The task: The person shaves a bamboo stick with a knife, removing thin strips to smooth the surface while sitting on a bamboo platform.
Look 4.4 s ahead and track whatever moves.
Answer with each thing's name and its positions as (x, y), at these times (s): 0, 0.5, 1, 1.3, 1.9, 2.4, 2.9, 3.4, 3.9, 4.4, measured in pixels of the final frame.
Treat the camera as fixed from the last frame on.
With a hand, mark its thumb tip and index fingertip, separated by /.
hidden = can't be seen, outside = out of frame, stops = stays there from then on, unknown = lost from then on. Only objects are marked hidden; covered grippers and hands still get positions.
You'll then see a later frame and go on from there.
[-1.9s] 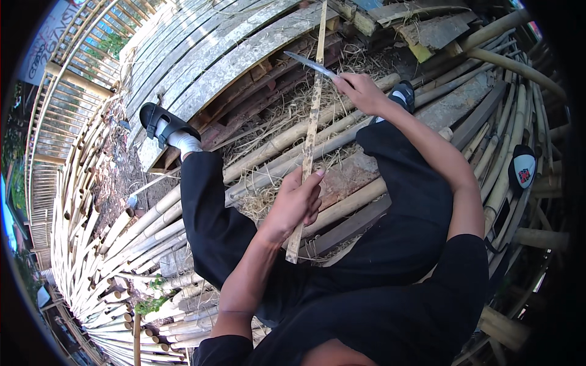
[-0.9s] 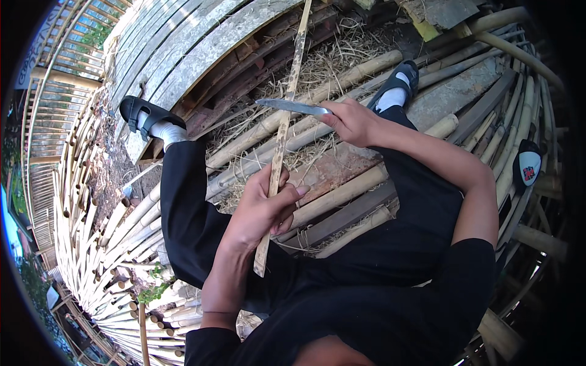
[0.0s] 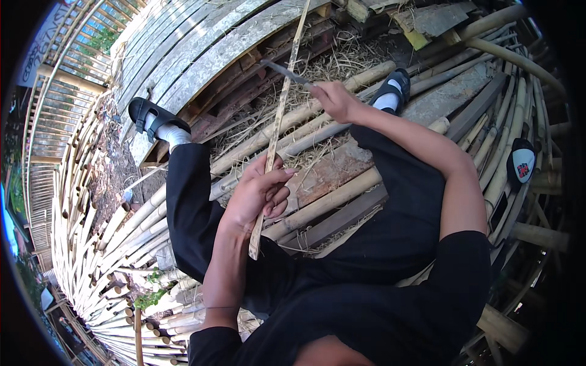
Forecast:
long flat bamboo strip: (277, 128) (284, 123) (279, 124) (276, 120) (287, 132) (289, 138) (275, 150) (260, 154) (276, 141) (284, 133)
knife with black handle: (299, 80) (304, 114) (326, 36) (332, 42) (297, 82) (301, 85) (295, 181) (288, 149) (300, 115) (341, 74)
left hand: (295, 174)/(281, 171) (304, 171)/(288, 169) (296, 170)/(280, 167) (297, 168)/(280, 166) (307, 163)/(293, 168) (280, 192)/(292, 213) (270, 190)/(278, 210) (258, 193)/(263, 211) (271, 180)/(282, 202) (278, 186)/(288, 208)
right hand: (310, 98)/(320, 101) (307, 112)/(319, 114) (329, 47)/(341, 64) (337, 52)/(345, 69) (297, 106)/(304, 119) (296, 117)/(309, 126) (306, 188)/(318, 185) (302, 140)/(314, 138) (317, 119)/(333, 127) (346, 80)/(360, 92)

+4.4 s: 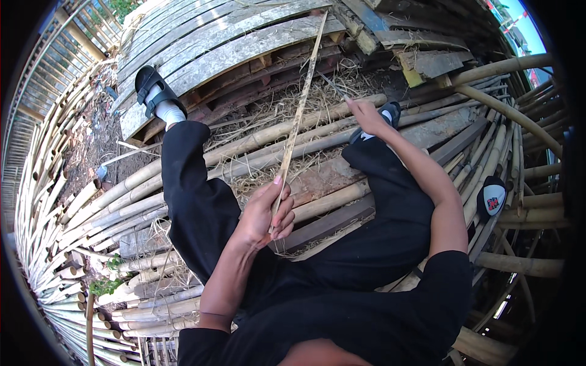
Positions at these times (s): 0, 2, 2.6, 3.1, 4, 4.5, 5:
long flat bamboo strip: (295, 128) (301, 129) (306, 124) (298, 126) (295, 126) (296, 126) (290, 126)
knife with black handle: (342, 93) (339, 73) (320, 85) (339, 67) (304, 127) (305, 126) (297, 121)
left hand: (279, 176)/(285, 198) (294, 197)/(292, 195) (304, 180)/(292, 178) (294, 168)/(295, 182) (291, 172)/(288, 186) (291, 173)/(288, 186) (287, 174)/(284, 186)
right hand: (346, 99)/(354, 113) (336, 74)/(338, 94) (311, 98)/(323, 105) (336, 83)/(339, 104) (316, 127)/(325, 129) (312, 127)/(321, 130) (308, 121)/(319, 126)

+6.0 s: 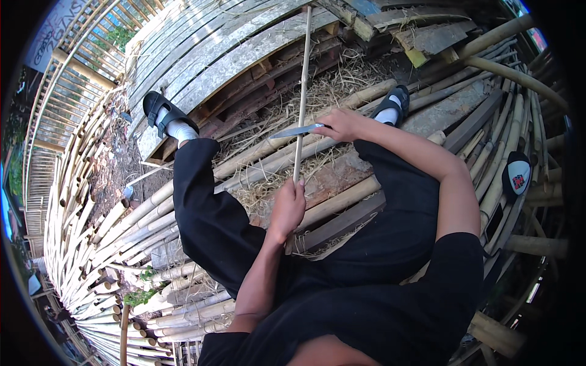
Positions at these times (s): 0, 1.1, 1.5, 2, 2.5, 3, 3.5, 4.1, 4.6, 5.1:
knife with black handle: (307, 129) (308, 115) (315, 111) (311, 118) (312, 103) (307, 123) (311, 134) (310, 102) (300, 133) (328, 87)
left hand: (303, 181)/(300, 191) (305, 174)/(310, 191) (306, 176)/(310, 193) (308, 175)/(312, 192) (304, 172)/(309, 189) (304, 176)/(307, 194) stops
right hand: (316, 120)/(328, 121) (320, 116)/(333, 120) (326, 113)/(339, 117) (323, 115)/(336, 119) (320, 106)/(334, 111) (316, 122)/(329, 125) (321, 124)/(333, 122) (318, 115)/(333, 115) (311, 131)/(321, 129) (338, 93)/(349, 106)

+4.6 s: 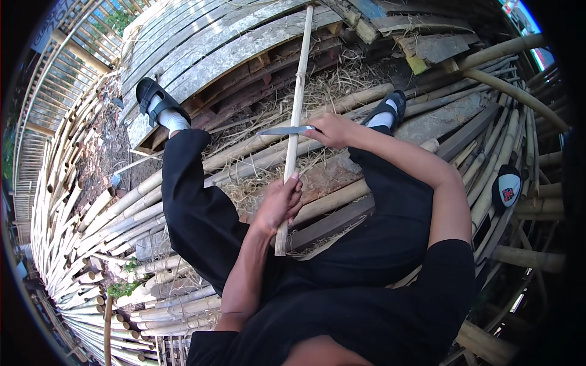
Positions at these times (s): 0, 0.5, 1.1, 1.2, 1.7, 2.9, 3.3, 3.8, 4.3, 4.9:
knife with black handle: (296, 130) (327, 86) (299, 112) (298, 124) (329, 80) (327, 85) (320, 88) (296, 122) (302, 119) (312, 82)
right hand: (307, 129)/(317, 128) (337, 93)/(346, 106) (313, 114)/(325, 117) (313, 117)/(324, 119) (333, 89)/(344, 93) (331, 95)/(346, 104) (327, 95)/(340, 103) (307, 123)/(319, 125) (317, 106)/(331, 113) (316, 91)/(333, 98)

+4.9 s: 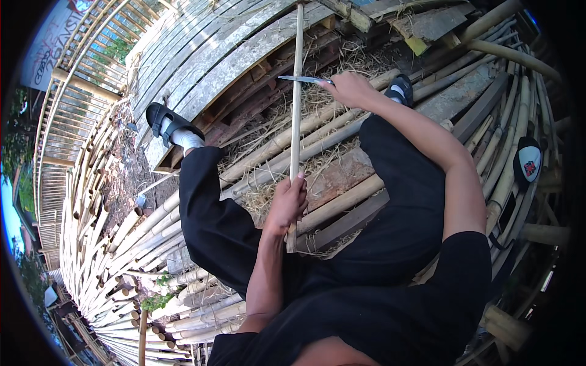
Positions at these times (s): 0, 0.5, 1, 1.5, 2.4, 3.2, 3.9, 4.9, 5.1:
long flat bamboo strip: (296, 126) (294, 126) (296, 127) (308, 129) (332, 149) (306, 189) (302, 192) (302, 192) (306, 185)
knife with black handle: (315, 81) (303, 110) (323, 70) (311, 92) (333, 84) (321, 131) (305, 149) (315, 152) (313, 164)
left hand: (304, 174)/(304, 191) (299, 174)/(299, 191) (300, 174)/(302, 192) (309, 172)/(322, 196) (342, 212)/(347, 210) (295, 259)/(303, 251) (296, 264)/(301, 254) (306, 228)/(305, 225) (306, 213)/(312, 217)
right hand: (320, 89)/(339, 94) (314, 113)/(327, 113) (335, 74)/(348, 85) (304, 103)/(316, 116) (321, 100)/(333, 111) (309, 140)/(321, 152) (296, 164)/(311, 175) (305, 169)/(312, 179) (313, 172)/(313, 182)

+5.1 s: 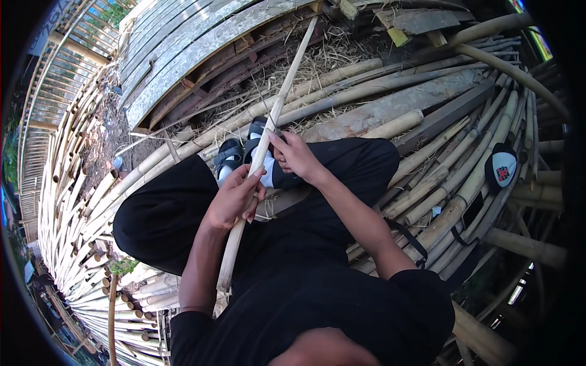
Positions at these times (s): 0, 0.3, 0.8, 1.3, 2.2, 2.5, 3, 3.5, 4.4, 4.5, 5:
knife with black handle: (272, 129) (288, 117) (295, 102) (286, 108) (288, 119) (296, 110) (282, 131) (288, 117) (299, 106) (287, 118) (282, 133)
left hand: (259, 170)/(265, 176) (257, 165)/(267, 174) (255, 163)/(270, 168) (255, 162)/(271, 167) (256, 162)/(270, 169) (254, 162)/(269, 169) (257, 160)/(271, 167) (256, 159)/(275, 167) stops
right hand: (271, 136)/(271, 146) (298, 128)/(302, 134) (301, 113)/(307, 120) (293, 119)/(300, 127) (291, 128)/(296, 131) (292, 123)/(300, 129) (290, 140)/(297, 139) (290, 134)/(296, 134) (299, 118)/(304, 121) (291, 129)/(296, 132) (286, 143)/(293, 140)

